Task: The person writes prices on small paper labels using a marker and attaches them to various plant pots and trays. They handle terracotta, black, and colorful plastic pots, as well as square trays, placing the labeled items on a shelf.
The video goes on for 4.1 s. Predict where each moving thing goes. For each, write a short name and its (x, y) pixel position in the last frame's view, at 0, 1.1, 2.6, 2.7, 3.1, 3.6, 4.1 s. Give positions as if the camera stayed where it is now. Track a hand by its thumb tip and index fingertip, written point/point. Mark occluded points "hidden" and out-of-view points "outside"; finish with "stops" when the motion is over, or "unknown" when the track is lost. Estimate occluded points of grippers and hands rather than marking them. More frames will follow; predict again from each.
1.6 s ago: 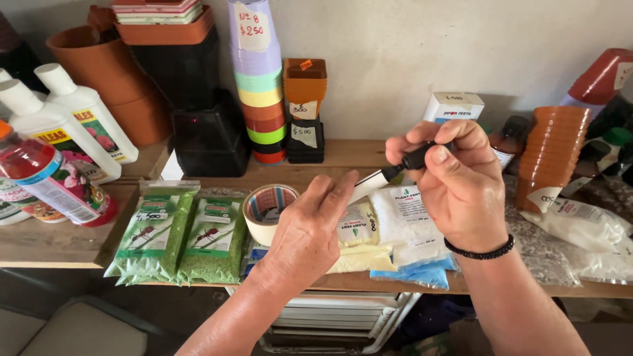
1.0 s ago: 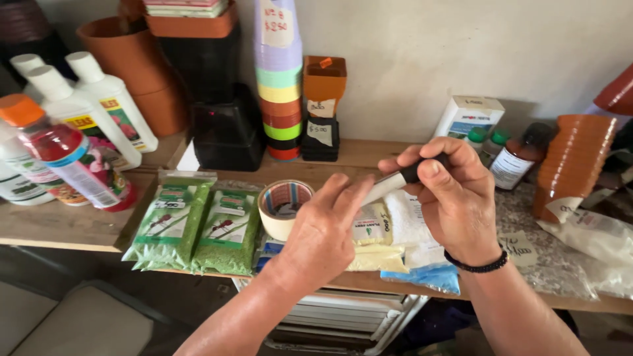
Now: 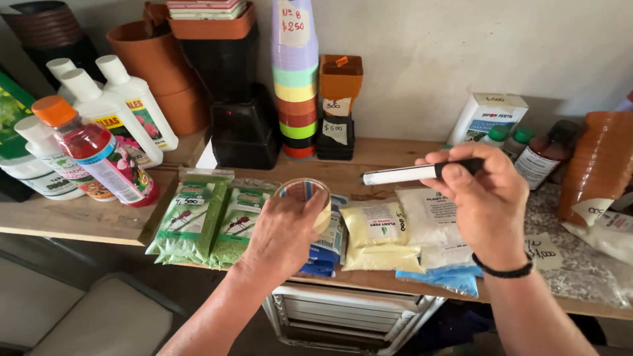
white marker with black cap: (420, 173) (180, 271) outside outside hidden hidden hidden
roll of masking tape: (303, 201) (176, 246) outside outside hidden hidden hidden
left hand: (306, 225)/(324, 195) (196, 281)/(196, 269) outside outside outside outside/(158, 345) (365, 250)/(360, 216)
right hand: (448, 172)/(448, 157) (296, 298)/(292, 284) outside outside outside outside/(316, 341) (475, 289)/(472, 275)

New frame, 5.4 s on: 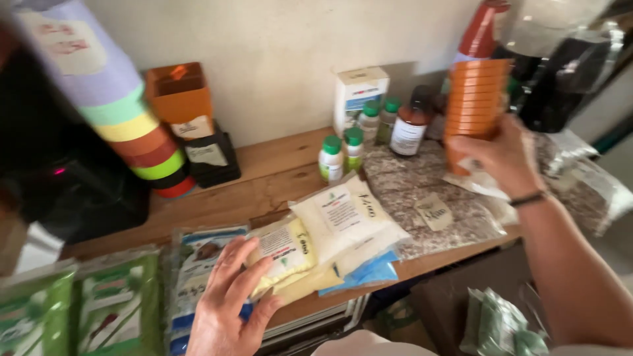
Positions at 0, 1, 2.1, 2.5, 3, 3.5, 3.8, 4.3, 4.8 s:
stack of small round orange pots: (474, 114) (243, 143) (232, 139) (262, 164) (293, 161) (274, 133) (250, 122) (240, 127) (241, 125)
left hand: (277, 295)/(270, 261) (262, 161)/(264, 138) (284, 174)/(250, 122) (197, 171)/(203, 138) (232, 213)/(232, 171) (257, 190)/(254, 165) (244, 218)/(239, 185) (241, 264)/(232, 242) (238, 267)/(231, 251)
right hand: (452, 145)/(464, 120) (329, 169)/(317, 152) (322, 180)/(310, 162) (325, 169)/(321, 126) (340, 142)/(304, 128) (266, 150)/(261, 123) (244, 140)/(250, 109) (240, 147)/(244, 111) (249, 148)/(253, 128)

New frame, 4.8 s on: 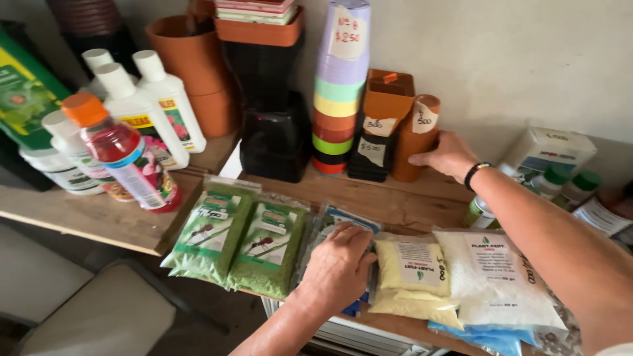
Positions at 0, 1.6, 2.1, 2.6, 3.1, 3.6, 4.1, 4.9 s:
stack of floral-patterned square pots: (255, 11) (255, 11) (269, 9) (324, 84) (487, 245) (585, 256) outside outside
stack of square terracotta-colored pots: (259, 32) (259, 32) (277, 56) (302, 147) (428, 219) (442, 230) (433, 209) (481, 259)
stack of square black pots: (262, 69) (262, 69) (274, 82) (277, 156) (394, 252) (385, 258) (400, 261) (427, 267)
left hand: (369, 257)/(368, 240) (302, 49)/outside (293, 80)/outside (333, 150)/(242, 70) (427, 270)/(436, 228) (410, 269)/(415, 210) (417, 262)/(375, 172) (470, 312)/(471, 251)

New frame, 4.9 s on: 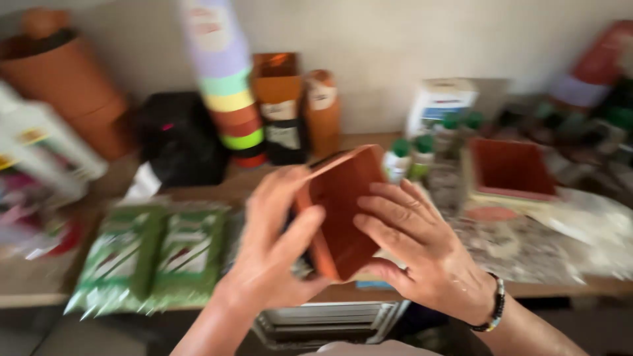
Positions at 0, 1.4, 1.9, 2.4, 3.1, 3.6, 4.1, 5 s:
stack of floral-patterned square pots: (509, 178) (484, 215) (403, 258) (503, 179) stops
stack of square terracotta-colored pots: (341, 213) (268, 204) (253, 215) (239, 226) (342, 215) (347, 220) (340, 206) (355, 202)
stack of square black pots: (302, 232) hidden hidden hidden (301, 259) (300, 264) (290, 254) (273, 229)
left hand: (342, 262)/(315, 209) (226, 179)/(221, 172) unknown
right hand: (366, 259)/(363, 218) (535, 248)/(549, 222) (449, 277)/(440, 275) (511, 202)/(520, 198) (369, 260)/(358, 258) (385, 270)/(365, 267) (403, 241)/(392, 240) (391, 255)/(389, 237)

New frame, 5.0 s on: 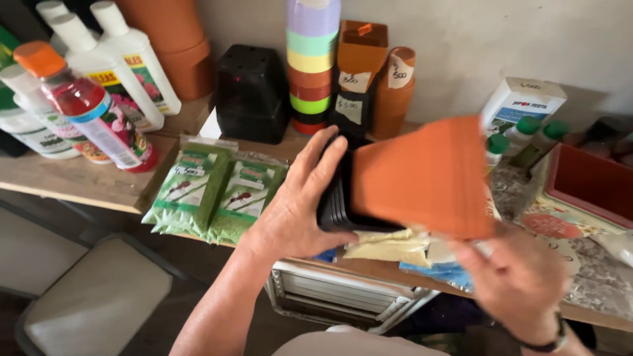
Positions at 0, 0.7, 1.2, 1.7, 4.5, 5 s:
stack of floral-patterned square pots: (586, 196) (586, 196) (586, 196) (586, 196) hidden (275, 162)
stack of square terracotta-colored pots: (427, 180) (403, 188) hidden hidden hidden (346, 165)
stack of square black pots: (338, 190) (360, 196) (454, 165) (454, 198) hidden (361, 170)
left hand: (359, 241)/(341, 143) (373, 245)/(348, 153) (356, 268)/(334, 153) (397, 264)/(385, 170) unknown
right hand: (458, 238)/(459, 220) (383, 248)/(399, 231) (504, 191)/(495, 181) (510, 194)/(515, 183) outside (586, 196)/(594, 175)

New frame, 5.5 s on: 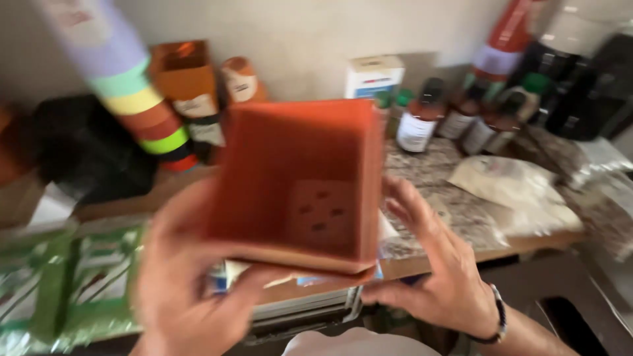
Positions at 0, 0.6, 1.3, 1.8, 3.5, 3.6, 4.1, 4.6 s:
stack of floral-patterned square pots: (297, 183) (438, 129) (446, 124) stops
stack of square terracotta-colored pots: (321, 274) (454, 167) stops
stack of square black pots: (323, 203) (430, 195) (424, 195) (424, 195) (424, 195) (424, 195) (424, 195) hidden
stack of small red, lilac, mint and pink round pots: (501, 51) (501, 51) (491, 43) (459, 56) outside outside (263, 38) (271, 65)
left hand: (270, 263)/(277, 240) (409, 187)/(394, 172) (495, 31)/outside (460, 28)/(457, 3) unknown
right hand: (368, 294)/(404, 186) (499, 177)/(495, 172) (495, 57)/(506, 42) (489, 89)/(495, 90) (362, 37)/(376, 11) (313, 54)/(322, 27) (277, 106)/(282, 95) (270, 117)/(277, 99)

